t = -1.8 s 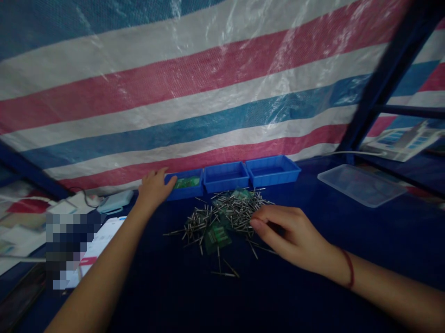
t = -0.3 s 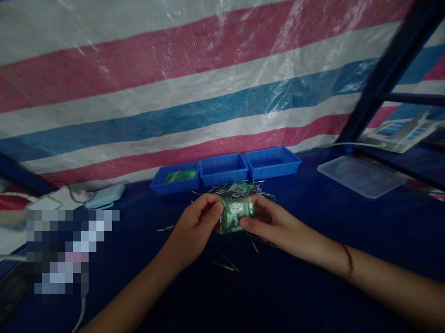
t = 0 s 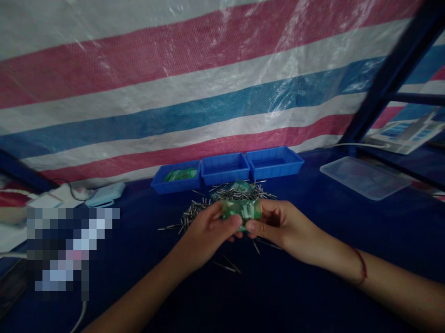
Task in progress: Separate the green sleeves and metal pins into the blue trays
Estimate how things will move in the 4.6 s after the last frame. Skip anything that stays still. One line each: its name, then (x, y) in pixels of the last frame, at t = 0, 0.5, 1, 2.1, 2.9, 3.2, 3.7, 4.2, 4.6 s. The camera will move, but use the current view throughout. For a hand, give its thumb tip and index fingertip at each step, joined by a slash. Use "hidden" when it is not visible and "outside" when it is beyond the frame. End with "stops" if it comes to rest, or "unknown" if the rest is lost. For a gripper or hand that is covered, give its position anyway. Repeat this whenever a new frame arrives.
small bag of green sleeves: (241, 213) (242, 220) (239, 225) (169, 167) (178, 174) (178, 174) (178, 174) hidden hidden
small bag of green sleeves: hidden hidden hidden hidden hidden (199, 210) (201, 214) (234, 206) (242, 215)
left hand: (242, 216)/(242, 218) (243, 220)/(244, 212) (250, 219)/(250, 221) (174, 167)/(169, 165) (194, 207)/(193, 205) (205, 212)/(199, 208) (200, 203)/(202, 195) (222, 203)/(224, 190) (241, 218)/(243, 218)
right hand: (243, 229)/(251, 232) (250, 226)/(255, 230) (259, 223)/(246, 215) (247, 225)/(245, 224) (251, 218)/(246, 221) (251, 222)/(246, 223) (252, 224)/(245, 226) (246, 225)/(243, 210) (246, 222)/(249, 227)

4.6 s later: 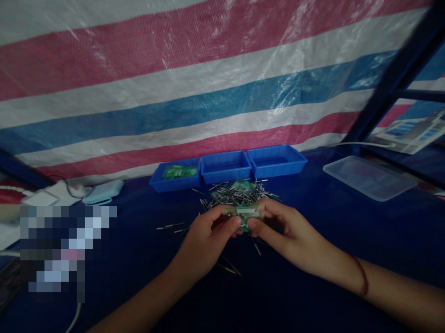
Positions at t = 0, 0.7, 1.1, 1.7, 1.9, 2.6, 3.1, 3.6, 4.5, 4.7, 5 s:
small bag of green sleeves: (244, 216) (239, 219) (244, 226) (193, 167) (140, 162) (175, 173) (175, 173) hidden hidden hidden hidden
small bag of green sleeves: (225, 214) (225, 214) (225, 214) (225, 214) (225, 214) (225, 214) (232, 215) (243, 218) (247, 225) (247, 223) (237, 220)
left hand: (242, 219)/(245, 218) (242, 213)/(241, 221) (232, 227)/(253, 219) (181, 172)/(187, 178) (145, 161)/(145, 159) (226, 218)/(228, 203) (232, 220)/(231, 220) (231, 209)/(231, 211) (227, 221)/(245, 215) (229, 214)/(241, 210) (236, 215)/(236, 221)
right hand: (248, 223)/(251, 228) (263, 226)/(250, 212) (257, 209)/(248, 233) (252, 212)/(246, 206) (250, 217)/(245, 207) (260, 206)/(255, 210) (260, 215)/(252, 222) (246, 226)/(246, 228) (248, 223)/(250, 235) (248, 225)/(254, 239) (247, 223)/(251, 240)

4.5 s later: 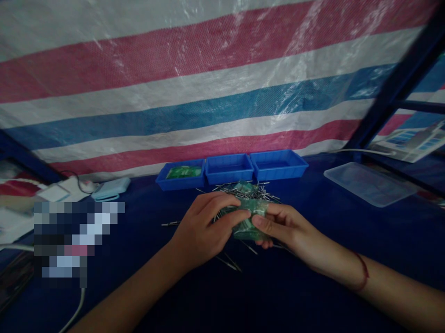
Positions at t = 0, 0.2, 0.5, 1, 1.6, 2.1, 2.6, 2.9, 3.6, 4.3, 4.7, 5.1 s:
small bag of green sleeves: (249, 220) (249, 218) (240, 216) (184, 170) (184, 170) hidden hidden hidden hidden hidden hidden hidden
small bag of green sleeves: (244, 188) (244, 188) (244, 188) (244, 188) (244, 188) (234, 195) (236, 196) (240, 207) (239, 205) (247, 205) (193, 161) (181, 171)
pile of metal pins: (240, 198) (240, 198) (240, 198) (240, 198) (230, 216) (237, 221) (242, 229) stops
left hand: (230, 218)/(247, 213) (232, 211)/(243, 208) (238, 213)/(238, 219) (184, 163)/(179, 157) (215, 247)/(209, 201) (233, 237)/(227, 196) (246, 200)/(245, 198) (245, 211)/(242, 218) (247, 207)/(249, 211) (245, 208)/(249, 202) (191, 166)/(185, 156) (169, 170)/(170, 170)
right hand: (250, 220)/(251, 231) (250, 221)/(255, 235) (249, 220)/(252, 237) (258, 207)/(255, 197) (249, 233)/(239, 198) (245, 196)/(242, 189) (251, 193)/(252, 185) (246, 219)/(247, 218) (262, 203)/(256, 196) (249, 216)/(256, 222) (260, 192)/(257, 204) (258, 203)/(254, 205)

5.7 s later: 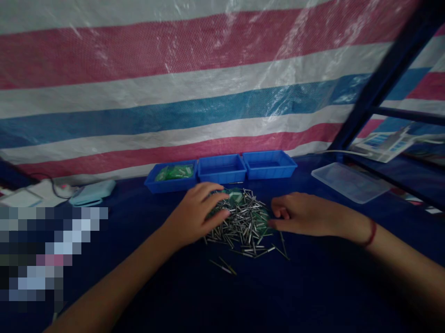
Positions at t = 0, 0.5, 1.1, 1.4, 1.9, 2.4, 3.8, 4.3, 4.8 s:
small bag of green sleeves: (261, 224) (260, 219) (259, 198) (244, 209) (245, 211) (232, 201) (179, 169) (179, 169) hidden
small bag of green sleeves: (234, 197) (234, 197) (234, 197) (234, 197) (234, 197) (234, 197) (234, 197) (234, 197) (232, 186)
left hand: (226, 213)/(229, 197) (249, 249)/(258, 231) (251, 239)/(250, 202) (244, 216)/(244, 217) (230, 202)/(242, 201) (235, 203)/(238, 206) (177, 166)/(178, 167) (219, 185)/(217, 191) (221, 182)/(222, 188)
right hand: (270, 219)/(280, 222) (263, 215)/(270, 221) (269, 191)/(276, 199) (254, 208)/(255, 208) (264, 220)/(249, 213) (260, 206)/(251, 202) (252, 209)/(249, 217) (261, 189)/(261, 199) (261, 195)/(265, 206)

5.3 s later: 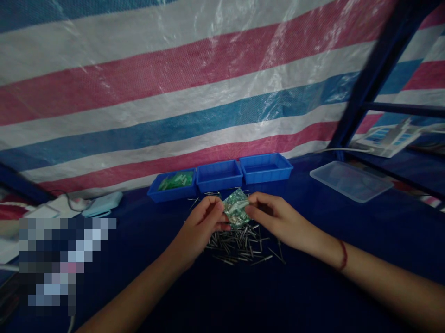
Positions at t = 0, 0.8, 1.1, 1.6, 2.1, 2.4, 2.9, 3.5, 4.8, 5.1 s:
small bag of green sleeves: (236, 208) (233, 221) (235, 209) (228, 210) (229, 213) (158, 169) (176, 180) (176, 180) hidden hidden
small bag of green sleeves: hidden hidden hidden hidden hidden (208, 205) (208, 205) (208, 205) (210, 204) (204, 193)
left hand: (226, 202)/(226, 209) (219, 219)/(238, 210) (219, 201)/(229, 204) (230, 209)/(234, 207) (225, 204)/(223, 218) (158, 168)/(151, 161) (171, 183)/(174, 182) (200, 198)/(205, 198) (210, 205)/(207, 204) (205, 195)/(202, 192)
right hand: (244, 209)/(246, 213) (239, 214)/(242, 228) (248, 214)/(240, 216) (238, 215)/(238, 216) (238, 219)/(242, 228) (239, 219)/(236, 214) (238, 224)/(233, 215) (238, 224)/(234, 218) (238, 229)/(232, 234) (238, 229)/(233, 233)

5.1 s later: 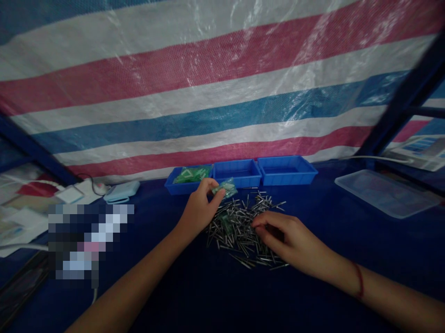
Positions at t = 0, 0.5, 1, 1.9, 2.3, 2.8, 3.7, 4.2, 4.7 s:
small bag of green sleeves: (225, 189) (261, 214) (254, 205) (185, 166) (181, 177) (193, 175) stops
small bag of green sleeves: (226, 223) (226, 223) (226, 223) (226, 223) (226, 223) (226, 223) (231, 217) (252, 217) (261, 222)
left hand: (224, 191)/(221, 188) (255, 212)/(255, 201) (251, 206)/(252, 206) (227, 202)/(230, 200) (225, 202)/(229, 202) (225, 216)/(224, 218) (233, 224)/(229, 219) (242, 221)/(244, 215) (259, 223)/(259, 225)
right hand: (259, 229)/(253, 233) (269, 220)/(266, 223) (279, 207)/(266, 203) (187, 164)/(182, 162) (179, 176)/(179, 170) (265, 229)/(255, 223) (267, 229)/(257, 231) (261, 230)/(259, 225) (265, 232)/(277, 245)

